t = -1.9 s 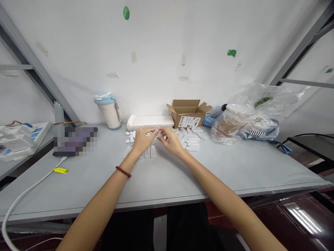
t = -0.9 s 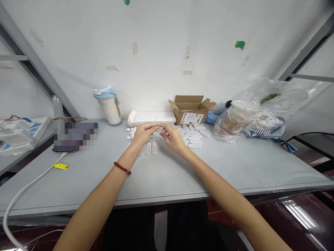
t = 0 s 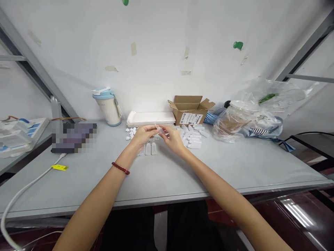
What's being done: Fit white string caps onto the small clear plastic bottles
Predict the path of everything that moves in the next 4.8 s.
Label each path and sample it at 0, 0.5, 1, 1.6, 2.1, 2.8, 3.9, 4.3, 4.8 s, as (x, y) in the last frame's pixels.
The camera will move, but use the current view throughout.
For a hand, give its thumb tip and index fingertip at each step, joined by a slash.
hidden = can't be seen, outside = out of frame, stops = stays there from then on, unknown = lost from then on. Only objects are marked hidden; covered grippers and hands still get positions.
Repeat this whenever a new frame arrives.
small clear plastic bottle: (160, 131) (161, 131) (161, 134) (159, 143) (159, 145) (158, 146) stops
white string cap: (157, 128) (159, 128) hidden hidden hidden hidden (158, 142) stops
left hand: (162, 130)/(162, 127) (160, 128)/(159, 124) (165, 138)/(167, 127) (164, 151)/(164, 142) (161, 154)/(162, 142) (159, 154)/(160, 144) (148, 135)/(152, 132) (147, 135)/(153, 132) (147, 139)/(154, 141)
right hand: (160, 133)/(157, 127) (160, 132)/(159, 127) (163, 132)/(161, 131) (165, 141)/(162, 141) (164, 142)/(161, 145) (163, 143)/(160, 145) (171, 131)/(170, 132) (174, 130)/(172, 131) (177, 131)/(169, 130)

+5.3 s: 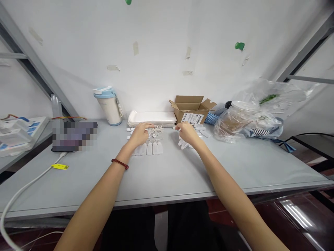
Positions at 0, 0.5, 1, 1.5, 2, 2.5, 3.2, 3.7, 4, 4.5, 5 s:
small clear plastic bottle: hidden hidden (176, 139) (161, 132) (162, 129) (163, 129) (174, 132) (167, 134) (166, 137) (165, 144) (164, 147)
white string cap: hidden (150, 125) (155, 126) (156, 126) (159, 127) (160, 126) (173, 126) hidden hidden hidden hidden
left hand: (145, 132)/(155, 128) (147, 129)/(154, 123) (156, 129)/(158, 127) (160, 126)/(156, 122) (163, 127)/(158, 123) (162, 126)/(158, 121) (162, 133)/(164, 129) (168, 140)/(172, 132) (169, 142)/(172, 134) (166, 150)/(170, 139) (165, 153)/(169, 141)
right hand: (183, 131)/(175, 130) (185, 135)/(177, 136) (180, 139)/(174, 140) (158, 136)/(158, 133) (160, 133)/(158, 124) (162, 130)/(161, 127) (171, 130)/(174, 129) (168, 134)/(169, 134) (166, 136)/(167, 136) (169, 142)/(169, 142) (169, 144)/(168, 143)

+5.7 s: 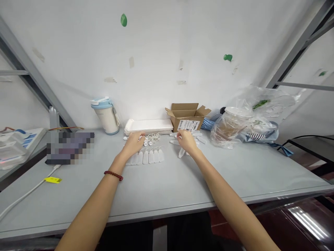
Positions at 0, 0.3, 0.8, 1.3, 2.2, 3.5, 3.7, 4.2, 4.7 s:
small clear plastic bottle: hidden hidden hidden (175, 140) (174, 140) (163, 138) stops
white string cap: hidden hidden hidden hidden (135, 136) (157, 135) stops
left hand: (144, 135)/(147, 134) (148, 141)/(153, 142) (149, 145)/(154, 147) (150, 144)/(153, 146) (132, 137)/(136, 136) (151, 141)/(159, 132) (154, 143)/(163, 134) (153, 141)/(162, 134) (157, 135)/(161, 135)
right hand: (180, 137)/(177, 137) (179, 139)/(175, 139) (176, 142)/(174, 142) (175, 143)/(174, 142) (176, 143)/(174, 140) (163, 141)/(161, 133) (163, 142)/(162, 133) (163, 141)/(161, 135) (160, 141)/(162, 135)

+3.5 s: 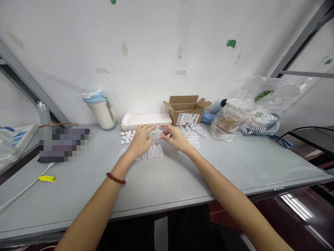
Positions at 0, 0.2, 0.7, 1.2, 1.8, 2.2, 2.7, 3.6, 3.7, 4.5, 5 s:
small clear plastic bottle: (162, 133) (162, 133) (161, 133) (161, 133) (160, 135) (159, 136) (160, 134) (161, 139) (161, 142) (163, 148) (164, 150)
left hand: (149, 137)/(157, 127) (153, 138)/(162, 129) (152, 136)/(160, 130) (156, 131)/(160, 131) (160, 130)/(161, 130) (161, 131)/(162, 129) (156, 134)/(159, 132) (163, 144)/(161, 137) (163, 145)/(160, 137) (164, 154)/(163, 147) (164, 156)/(163, 148)
right hand: (161, 137)/(160, 128) (162, 137)/(160, 128) (162, 137)/(159, 130) (159, 136)/(161, 130) (156, 137)/(161, 130) (154, 139)/(158, 131) (158, 137)/(161, 133) (161, 136)/(164, 133) (163, 136)/(165, 134) (171, 144)/(163, 144) (170, 145)/(163, 146)

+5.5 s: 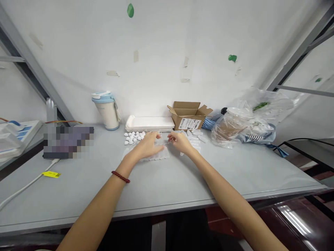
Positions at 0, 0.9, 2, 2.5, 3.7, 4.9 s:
small clear plastic bottle: hidden (174, 132) (173, 134) (169, 133) (170, 138) (170, 149)
white string cap: hidden hidden (141, 135) (154, 131) (168, 133) hidden
left hand: (162, 146)/(161, 139) (140, 139)/(144, 136) (140, 137)/(142, 137) (158, 131)/(154, 131) (171, 146)/(172, 137) (171, 155)/(172, 144)
right hand: (174, 140)/(167, 138) (180, 137)/(173, 136) (174, 137)/(170, 135) (166, 139)/(167, 131) (166, 139)/(169, 136) (174, 145)/(175, 149)

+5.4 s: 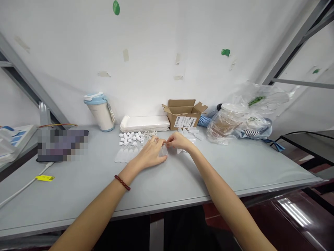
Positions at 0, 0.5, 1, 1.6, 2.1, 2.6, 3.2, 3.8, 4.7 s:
small clear plastic bottle: hidden (179, 150) (179, 150) (175, 146) (171, 130) (166, 131) (164, 131) (161, 134) (161, 135)
white string cap: hidden hidden hidden hidden (145, 133) (150, 133) (156, 134) stops
left hand: (166, 155)/(167, 146) (167, 155)/(166, 143) (141, 136)/(146, 136) (150, 139)/(153, 138) (147, 134)/(149, 129) (150, 136)/(152, 127) (156, 139)/(161, 132) (156, 139)/(160, 134) (155, 138)/(159, 131)
right hand: (167, 145)/(166, 148) (169, 144)/(167, 148) (184, 142)/(177, 141) (182, 149)/(176, 147) (172, 133)/(171, 131) (167, 133)/(165, 131) (164, 133)/(162, 131) (162, 139)/(159, 126) (161, 140)/(157, 131)

